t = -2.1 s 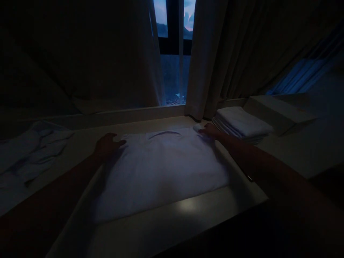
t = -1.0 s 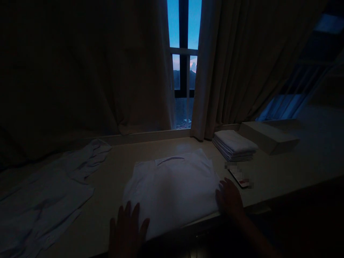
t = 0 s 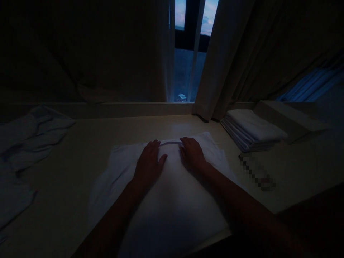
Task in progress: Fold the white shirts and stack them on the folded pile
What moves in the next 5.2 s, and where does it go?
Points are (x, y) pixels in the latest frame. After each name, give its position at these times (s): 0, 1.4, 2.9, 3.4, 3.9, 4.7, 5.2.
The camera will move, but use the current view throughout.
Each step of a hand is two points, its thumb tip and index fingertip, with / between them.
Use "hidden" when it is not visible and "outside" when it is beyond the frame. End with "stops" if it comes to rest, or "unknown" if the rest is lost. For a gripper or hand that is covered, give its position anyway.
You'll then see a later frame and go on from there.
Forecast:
partly folded white shirt: (169, 192) (169, 192) (165, 188) (171, 186) (167, 187) (160, 190) (163, 191)
left hand: (164, 157)/(159, 144) (162, 154)/(156, 143) (151, 152)/(142, 149) (157, 133)/(157, 137) (173, 152)/(171, 150) (173, 175)/(176, 167) (173, 175)/(176, 167)
right hand: (182, 148)/(180, 140) (176, 147)/(181, 137) (165, 184)/(165, 184) (163, 188)/(166, 186) (162, 186)/(165, 184) (190, 155)/(190, 150) (188, 146)/(191, 148)

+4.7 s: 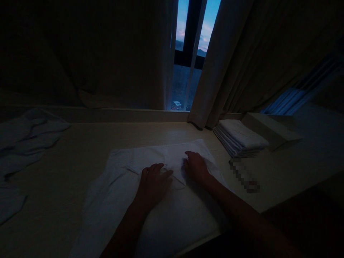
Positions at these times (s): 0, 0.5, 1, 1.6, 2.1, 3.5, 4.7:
partly folded white shirt: (157, 195) (159, 195) (160, 196) (158, 198) (157, 198) (165, 195) (162, 197)
left hand: (170, 179)/(173, 172) (170, 179)/(173, 172) (170, 179)/(173, 168) (170, 179)/(172, 169) (171, 179)/(172, 169) (143, 178)/(138, 187) (133, 188)/(126, 171)
right hand: (186, 161)/(185, 156) (184, 153)/(186, 154) (175, 142)/(175, 140) (163, 152)/(166, 152) (158, 142)/(159, 141) (185, 176)/(188, 180) (150, 171)/(153, 156)

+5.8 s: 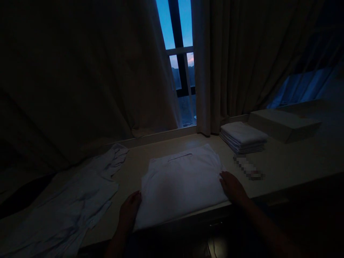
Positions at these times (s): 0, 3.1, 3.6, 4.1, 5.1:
partly folded white shirt: (182, 184) (181, 179) (182, 180) (183, 183) (183, 177)
right hand: (221, 181)/(219, 175) (219, 160)/(220, 159) (219, 159)/(218, 160) (216, 160)/(217, 161) (215, 152)/(214, 154)

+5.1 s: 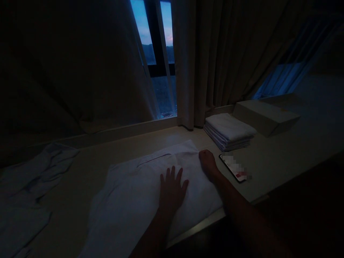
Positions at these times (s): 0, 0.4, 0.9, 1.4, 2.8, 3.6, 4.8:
partly folded white shirt: (157, 192) (156, 191) (156, 190) (157, 191) (155, 195) hidden (145, 203)
right hand: (200, 153)/(199, 156) (203, 150)/(202, 154) (197, 157)/(197, 160) (197, 158)/(197, 156) (198, 187)/(197, 171) (199, 189)/(197, 174) (143, 193)/(140, 187)

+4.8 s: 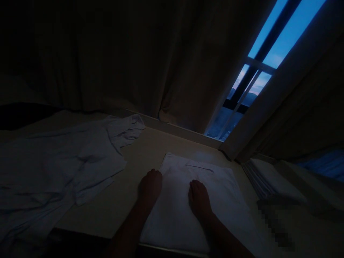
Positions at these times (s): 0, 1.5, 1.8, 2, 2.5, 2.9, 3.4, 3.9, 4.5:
partly folded white shirt: (193, 199) hidden (198, 199) (199, 200) stops

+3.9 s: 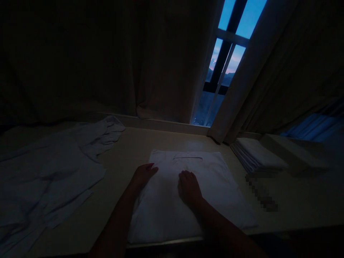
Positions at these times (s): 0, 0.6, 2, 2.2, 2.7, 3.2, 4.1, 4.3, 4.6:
left hand: (157, 169)/(155, 165) (145, 171)/(144, 166) (158, 211)/(151, 193) (144, 202)/(143, 191) (135, 217)/(133, 215) (139, 210)/(135, 216) (137, 214)/(135, 213) (136, 213)/(135, 209) (137, 209)/(137, 211)
right hand: (181, 182)/(179, 176) (181, 182)/(179, 176) (147, 187)/(146, 176) (147, 187)/(146, 176) (147, 187)/(145, 177) (147, 187)/(145, 176) stops

